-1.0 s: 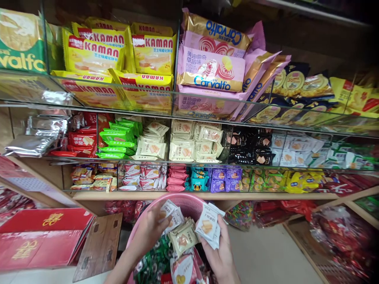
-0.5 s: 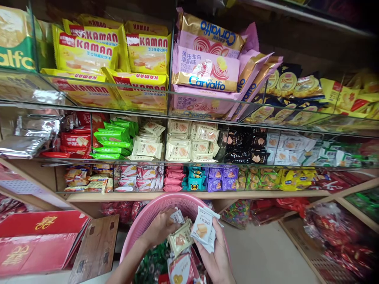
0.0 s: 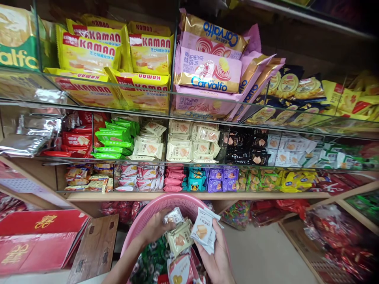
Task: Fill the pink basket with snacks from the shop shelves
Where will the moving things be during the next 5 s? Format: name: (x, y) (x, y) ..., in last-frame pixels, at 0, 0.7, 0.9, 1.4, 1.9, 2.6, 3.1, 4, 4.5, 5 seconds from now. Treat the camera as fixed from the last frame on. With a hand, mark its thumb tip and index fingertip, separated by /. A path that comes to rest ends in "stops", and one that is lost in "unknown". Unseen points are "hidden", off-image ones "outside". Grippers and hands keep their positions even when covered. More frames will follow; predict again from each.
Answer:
bunch of white biscuit packets: (204, 229) (202, 229) (205, 220) (200, 224) (197, 228) (196, 231) (191, 241) (194, 258) (192, 262) (196, 280)
right hand: (212, 219)/(206, 215) (209, 219)/(204, 215) (213, 210)/(207, 204) (207, 214)/(201, 209) (200, 218)/(194, 212) (205, 217)/(192, 217) (201, 218)/(182, 218) (196, 219)/(179, 229) (196, 219)/(176, 233) unknown

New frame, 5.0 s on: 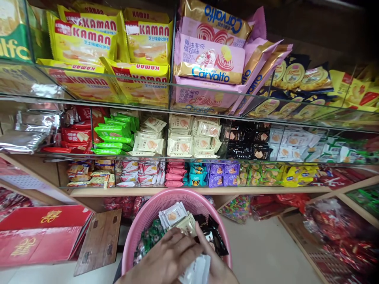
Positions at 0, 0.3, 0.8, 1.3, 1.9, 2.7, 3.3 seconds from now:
bunch of white biscuit packets: (197, 271) (171, 212) (196, 211) (202, 198) (193, 202) (190, 206) (189, 207)
left hand: (188, 277)/(207, 246) (172, 223)/(174, 202) (191, 221)/(194, 200) (165, 207)/(163, 194) (161, 214)/(162, 202) (164, 216)/(165, 206) (170, 212)/(171, 205)

